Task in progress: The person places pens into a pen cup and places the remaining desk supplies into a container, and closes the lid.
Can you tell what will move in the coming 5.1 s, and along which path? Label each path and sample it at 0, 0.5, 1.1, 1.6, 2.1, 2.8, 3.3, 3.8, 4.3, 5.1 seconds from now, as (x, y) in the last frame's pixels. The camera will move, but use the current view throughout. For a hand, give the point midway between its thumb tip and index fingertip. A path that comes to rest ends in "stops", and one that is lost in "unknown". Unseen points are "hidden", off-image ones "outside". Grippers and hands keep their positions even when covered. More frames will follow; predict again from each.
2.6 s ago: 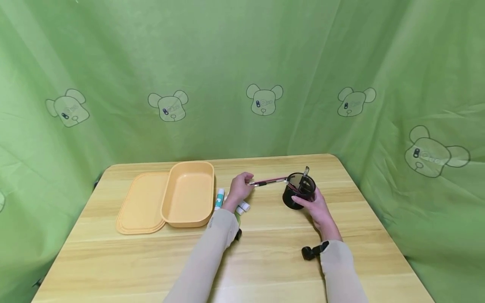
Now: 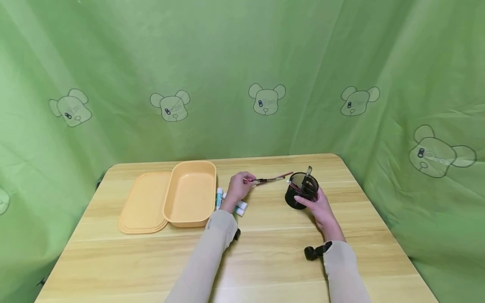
black and clear pen: (267, 180) (269, 179) (270, 176) (271, 171) (273, 166) (280, 174) (284, 177) (289, 180) (292, 182) (297, 185)
left hand: (267, 180) (270, 176) (270, 170) (268, 165) (268, 161) (276, 165) (280, 168) (286, 170) (291, 171) (297, 174)

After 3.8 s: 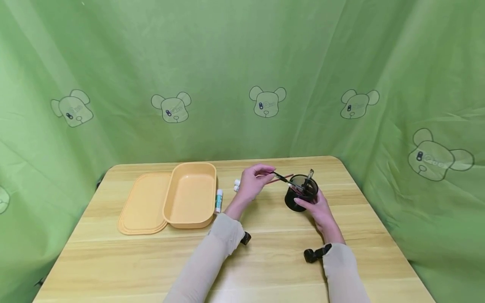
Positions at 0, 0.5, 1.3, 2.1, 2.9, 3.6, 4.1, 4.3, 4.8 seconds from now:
black and clear pen: (289, 182) (292, 184) (297, 187) (293, 180) (297, 187) stops
white glue stick: (242, 184) (242, 184) (242, 184) (242, 184) (242, 184) (242, 184) (242, 184) (242, 184) (232, 182)
left hand: (286, 172) (291, 173) (297, 176) (292, 165) (297, 172) (283, 171) (276, 178) (274, 179) (266, 177)

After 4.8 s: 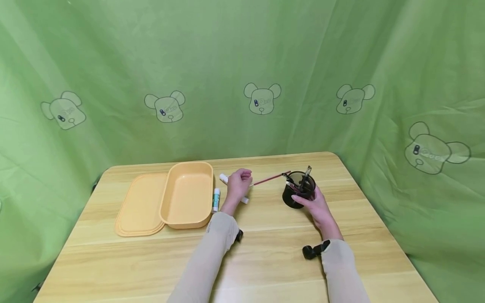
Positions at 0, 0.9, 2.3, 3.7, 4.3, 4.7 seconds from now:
left hand: (263, 175) (264, 183) (264, 176) (261, 162) (259, 158) (258, 154)

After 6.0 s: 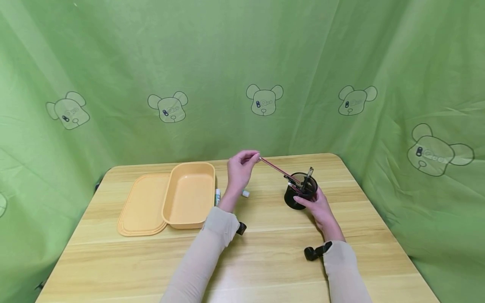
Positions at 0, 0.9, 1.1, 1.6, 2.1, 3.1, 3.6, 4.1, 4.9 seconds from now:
red pencil with white eraser: (280, 170) (294, 183) stops
left hand: (271, 154) (290, 164) (292, 166) (293, 168) (292, 168) (267, 163) (239, 162) (197, 170) (178, 187)
right hand: (310, 187) (310, 189) (310, 188) (310, 188) (310, 189) (310, 188) (320, 184) (337, 168) (255, 198)

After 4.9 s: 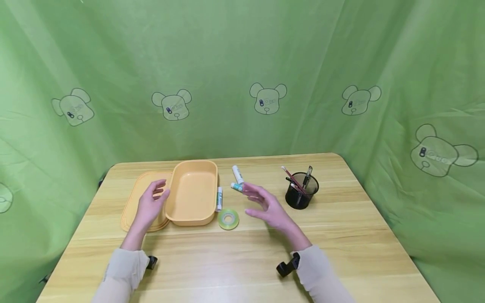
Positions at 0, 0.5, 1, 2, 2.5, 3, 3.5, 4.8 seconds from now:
yellow-green tape roll: (229, 219) (229, 219) (229, 219) (229, 218) (230, 214) (233, 206) (232, 199) (202, 189)
right hand: (257, 196) (243, 214) (242, 216) (241, 215) (243, 212) (246, 205) (245, 198) (216, 187)

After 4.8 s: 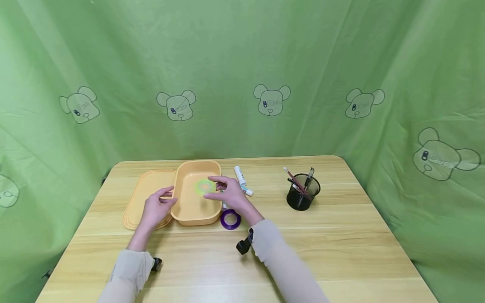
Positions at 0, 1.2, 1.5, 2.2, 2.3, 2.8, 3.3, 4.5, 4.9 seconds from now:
yellow-green tape roll: (205, 188) (192, 174) (192, 175) (193, 181) stops
right hand: (219, 186) (206, 173) (205, 173) (207, 180) (208, 181) (209, 181) (208, 180) (207, 177) (207, 172)

